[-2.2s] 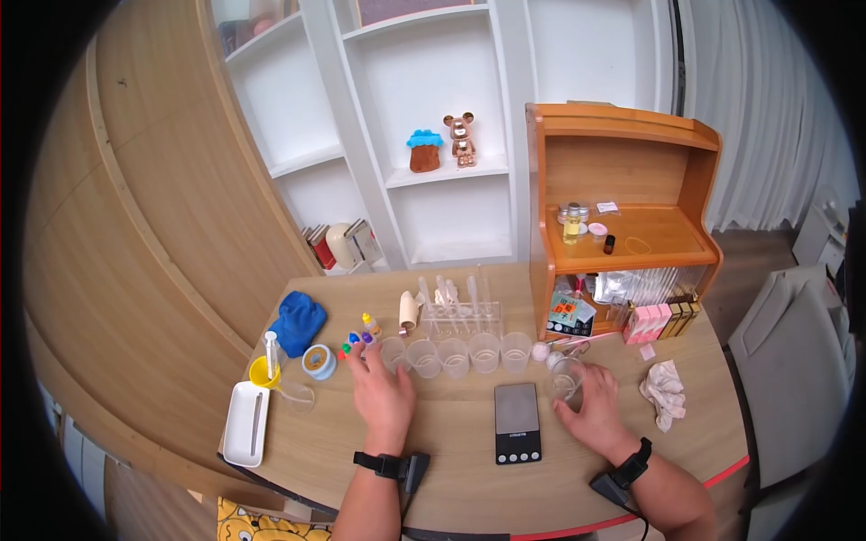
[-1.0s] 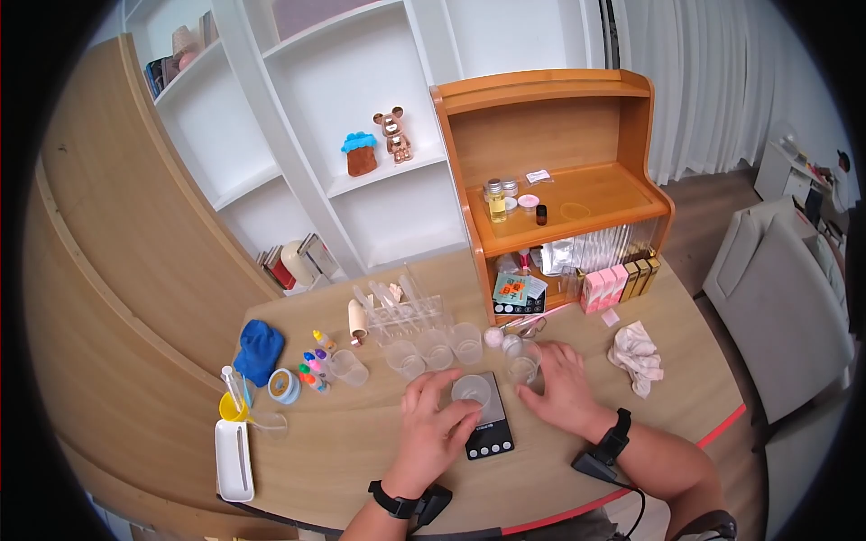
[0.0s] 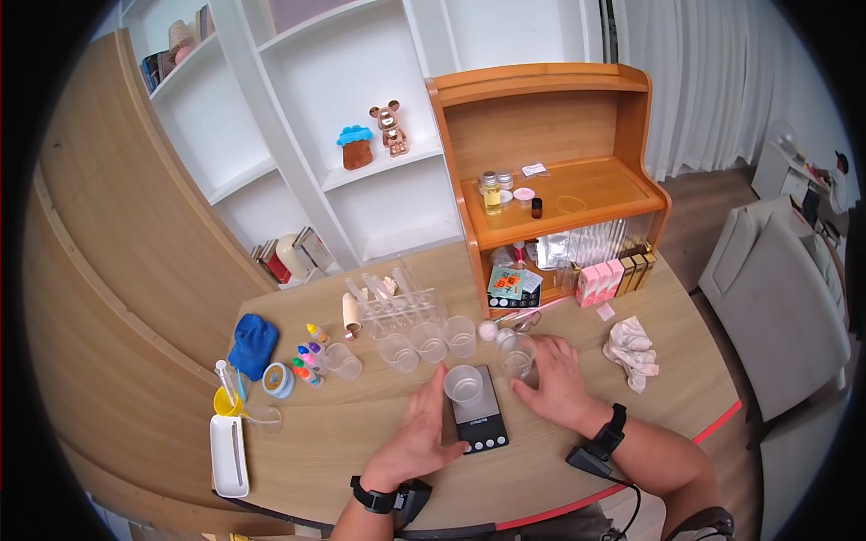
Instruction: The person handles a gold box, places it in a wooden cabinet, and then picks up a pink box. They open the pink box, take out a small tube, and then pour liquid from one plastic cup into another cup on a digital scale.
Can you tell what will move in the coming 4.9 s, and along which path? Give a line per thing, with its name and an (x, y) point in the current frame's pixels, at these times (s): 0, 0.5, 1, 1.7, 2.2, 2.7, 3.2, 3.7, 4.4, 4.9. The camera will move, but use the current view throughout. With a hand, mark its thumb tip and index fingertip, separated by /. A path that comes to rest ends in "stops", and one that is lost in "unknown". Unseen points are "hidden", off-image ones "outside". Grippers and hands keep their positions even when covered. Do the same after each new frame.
clear plastic cup: (464, 387) (463, 391) (346, 379) (327, 384) stops
clear plastic cup: (399, 353) (399, 353) (399, 353) (399, 353) (399, 353) (394, 361) (458, 388) (460, 389) (459, 389) (386, 373)
left hand: (466, 448)/(435, 363) (468, 414)/(441, 361) (367, 389)/(330, 357) (341, 392)/(307, 370) (402, 384)/(363, 344) (408, 373)/(367, 340) (461, 408)/(436, 358) (464, 448)/(431, 365) (468, 413)/(442, 360) (402, 388)/(373, 361)

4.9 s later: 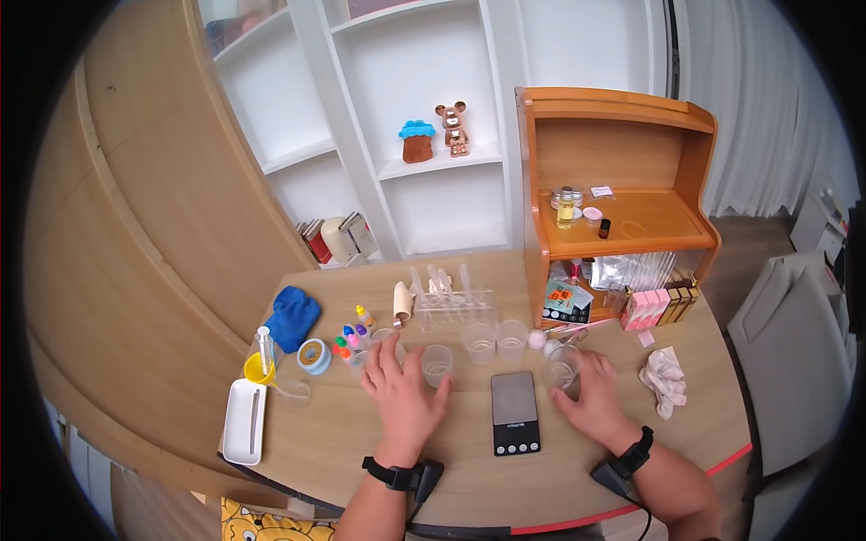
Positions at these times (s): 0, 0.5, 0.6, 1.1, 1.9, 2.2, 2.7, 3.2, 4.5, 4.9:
clear plastic cup: (436, 365) (413, 349) (415, 349) stops
clear plastic cup: (480, 342) (480, 342) (480, 342) (480, 342) (487, 371) (509, 394) (509, 392) (509, 392) (417, 370) (411, 374)
left hand: (447, 383)/(425, 352) (423, 366)/(398, 331) (423, 365)/(397, 328) (457, 371)/(433, 327) (493, 387)/(467, 339) (516, 417)/(495, 357) (497, 449)/(486, 366) (507, 438)/(494, 360) (423, 384)/(414, 344) (413, 380)/(412, 336)

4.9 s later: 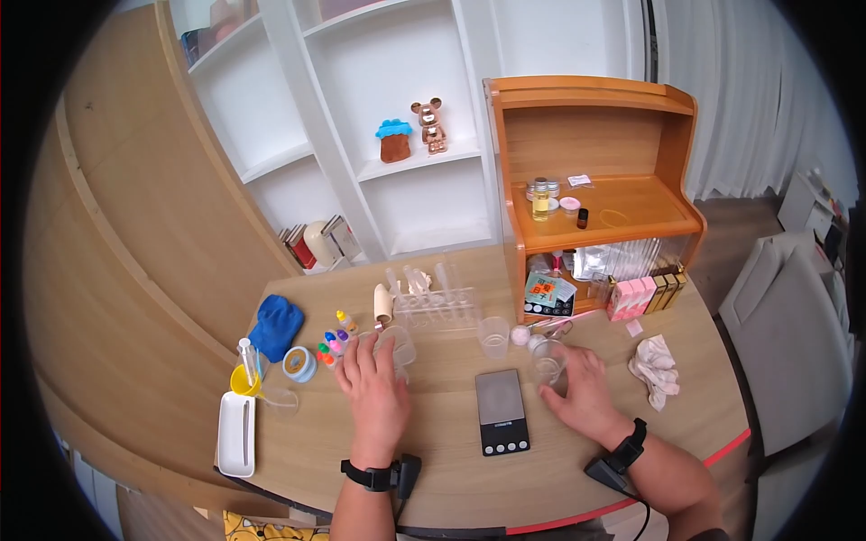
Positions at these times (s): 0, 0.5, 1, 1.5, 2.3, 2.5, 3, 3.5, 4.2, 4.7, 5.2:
clear plastic cup: (494, 337) (494, 337) (482, 353) (493, 393) (493, 392) (493, 392) (493, 393) (494, 392) (496, 391) hidden hidden
left hand: (396, 384)/(391, 339) (489, 376)/(492, 341) (484, 377)/(474, 353) (495, 416)/(475, 362) unknown

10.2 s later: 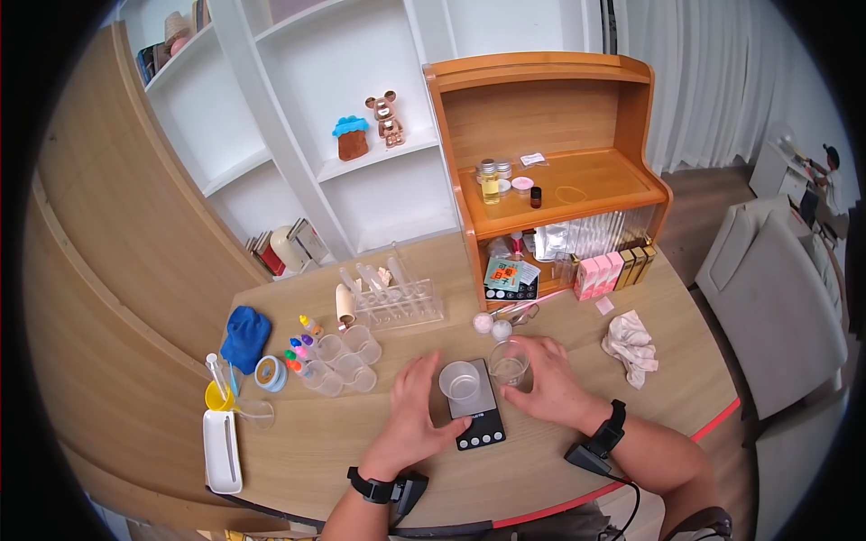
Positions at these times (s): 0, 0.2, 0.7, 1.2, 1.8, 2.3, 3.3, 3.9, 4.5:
clear plastic cup: (356, 373) (356, 373) (356, 373) (354, 373) (351, 373) (452, 381) (471, 380) stops
clear plastic cup: (460, 383) (460, 384) (442, 333) (447, 324) stops
left hand: (466, 426)/(437, 353) (469, 408)/(439, 352) (451, 351)/(428, 318) (418, 357)/(399, 329) (362, 389)/(355, 379) (457, 400)/(453, 394) (478, 408)/(444, 364) stops

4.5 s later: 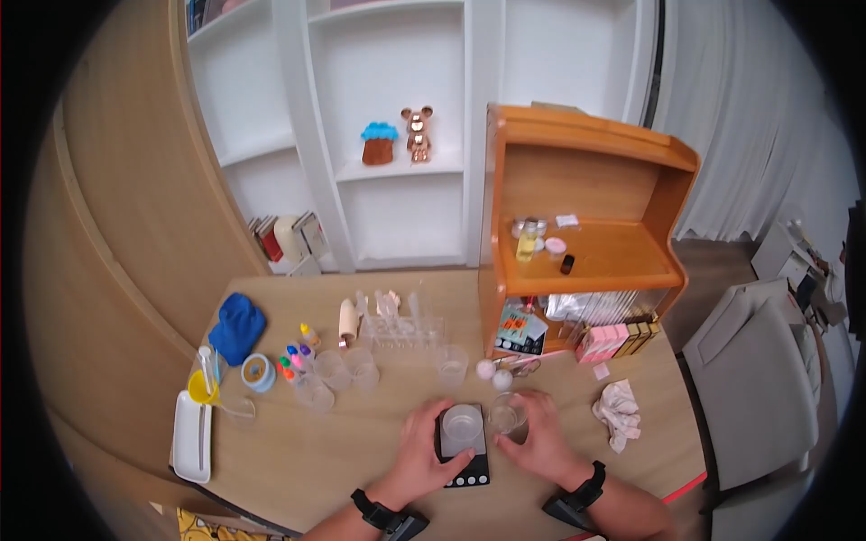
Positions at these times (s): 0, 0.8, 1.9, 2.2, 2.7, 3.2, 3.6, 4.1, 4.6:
clear plastic cup: (461, 427) (464, 425) (460, 424) (460, 423) (461, 419) (464, 418) (444, 418) (456, 427) (456, 427)
right hand: (497, 438)/(511, 398) (510, 430)/(521, 393) (509, 430)/(518, 389) (501, 430)/(517, 395) (497, 438)/(509, 402) (498, 439)/(509, 403) (501, 435)/(513, 399) (507, 427)/(524, 391) (507, 427)/(525, 389)

